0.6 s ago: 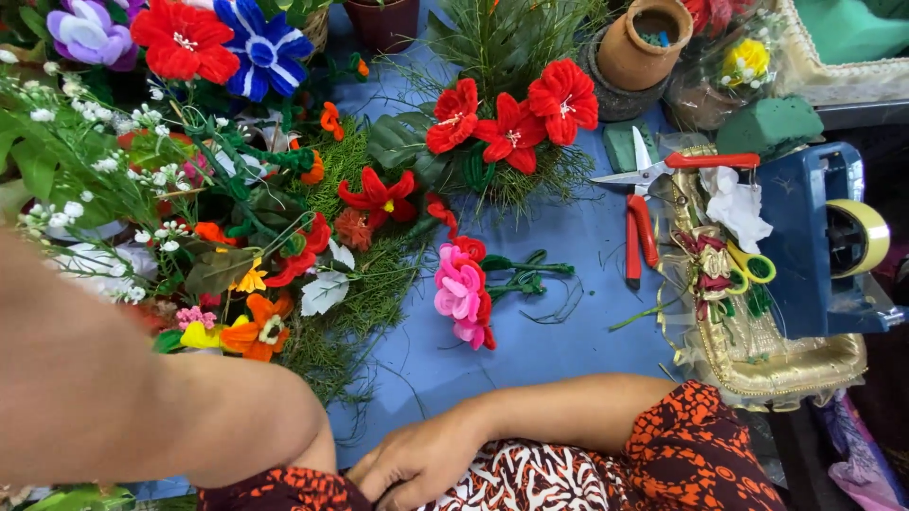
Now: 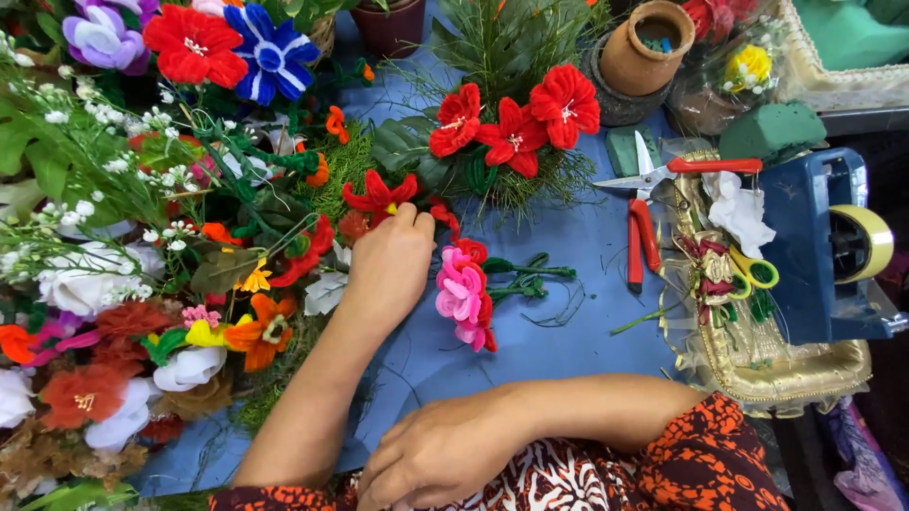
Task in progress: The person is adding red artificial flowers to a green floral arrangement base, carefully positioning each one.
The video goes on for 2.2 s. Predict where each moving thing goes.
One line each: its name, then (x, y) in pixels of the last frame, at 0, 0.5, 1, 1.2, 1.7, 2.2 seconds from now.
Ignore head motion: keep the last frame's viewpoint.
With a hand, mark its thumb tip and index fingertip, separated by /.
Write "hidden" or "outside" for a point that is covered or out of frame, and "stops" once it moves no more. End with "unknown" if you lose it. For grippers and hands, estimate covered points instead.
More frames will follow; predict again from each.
red pipe-cleaner flower with green stem: (442, 217) (422, 201) (466, 96) (556, 101) (651, 91) (699, 47)
left hand: (418, 241)/(419, 236) (413, 228)/(406, 217) (479, 153)/(482, 98) (546, 146)/(550, 129) (487, 243)/(487, 229) (435, 408)/(443, 347)
right hand: (400, 510)/outside (491, 331)/(451, 321) (489, 210)/(475, 179) (507, 209)/(488, 182) (572, 138)/(537, 143) (613, 115)/(593, 99)

